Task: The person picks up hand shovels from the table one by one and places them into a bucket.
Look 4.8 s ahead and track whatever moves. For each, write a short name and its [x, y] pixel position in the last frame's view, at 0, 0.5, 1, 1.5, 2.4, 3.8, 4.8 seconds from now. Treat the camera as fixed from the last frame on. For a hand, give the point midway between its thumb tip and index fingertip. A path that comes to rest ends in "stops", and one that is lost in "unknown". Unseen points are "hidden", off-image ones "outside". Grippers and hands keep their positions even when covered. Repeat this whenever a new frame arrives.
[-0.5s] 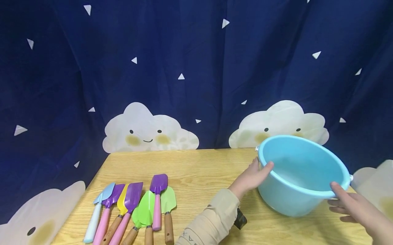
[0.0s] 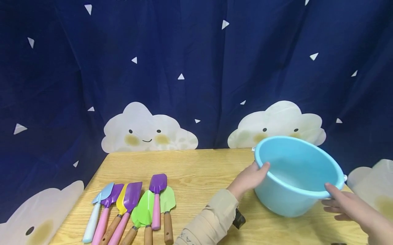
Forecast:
light blue plastic bucket: [297, 178] [287, 179] [270, 178] [266, 177] stops
purple shovel with pink handle: [157, 195] [157, 195] [157, 195] [157, 195] [158, 192] [160, 192] [164, 176]
left hand: [269, 159] [260, 170] [244, 170] [212, 190] [161, 202] [160, 204] [164, 195]
right hand: [326, 191] [316, 192] [297, 189] [294, 186] [293, 186] [296, 189] [295, 190]

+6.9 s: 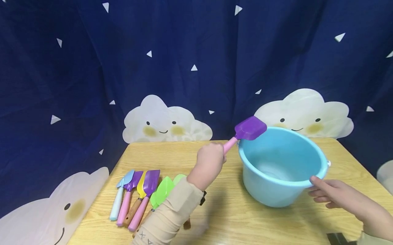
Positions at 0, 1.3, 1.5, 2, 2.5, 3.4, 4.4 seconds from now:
purple shovel with pink handle: [236, 139] [273, 169] [276, 174] [250, 158] [255, 162] [264, 169] [264, 169]
left hand: [223, 156] [267, 166] [266, 167] [268, 167] [266, 165] [246, 158] [194, 171]

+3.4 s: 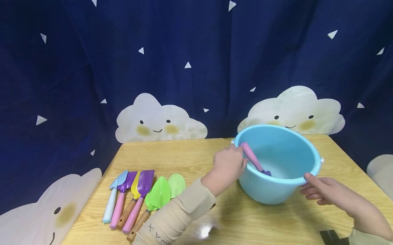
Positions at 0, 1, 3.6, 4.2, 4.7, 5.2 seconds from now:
purple square shovel with pink handle: [142, 197] [142, 197] hidden [147, 187] [153, 180] [160, 171]
left hand: [241, 157] [189, 171] unknown

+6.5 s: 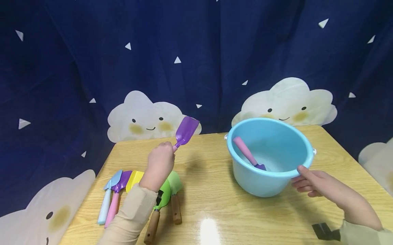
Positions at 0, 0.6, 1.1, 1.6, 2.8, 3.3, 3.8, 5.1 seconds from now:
purple square shovel with pink handle: [176, 146] [190, 142] [203, 142] [223, 143] [255, 149] [256, 160] hidden [262, 166]
left hand: [174, 152] [186, 148] [201, 146] [205, 154] [250, 154] [256, 161] unknown

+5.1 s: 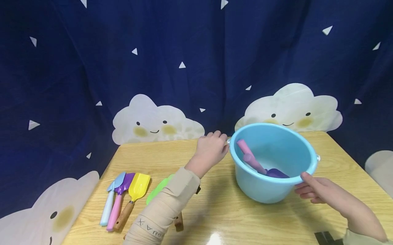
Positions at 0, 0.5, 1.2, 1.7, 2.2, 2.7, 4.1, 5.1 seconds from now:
yellow shovel with wooden handle: [133, 200] [133, 200] [133, 200] [133, 200] [133, 200] [135, 198] [146, 177] [176, 150]
left hand: [226, 143] [209, 148] [183, 158] [162, 173] [145, 191] [135, 205] [140, 193] [169, 165]

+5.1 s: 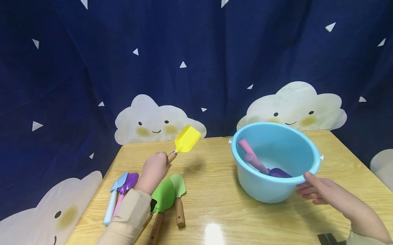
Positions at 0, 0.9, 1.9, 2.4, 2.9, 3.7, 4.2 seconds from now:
yellow shovel with wooden handle: [176, 152] [192, 142] [212, 137] [225, 136] [245, 143] [262, 158] [270, 169]
left hand: [171, 165] [185, 155] [203, 149] [215, 147] [232, 149] [255, 164] [265, 165]

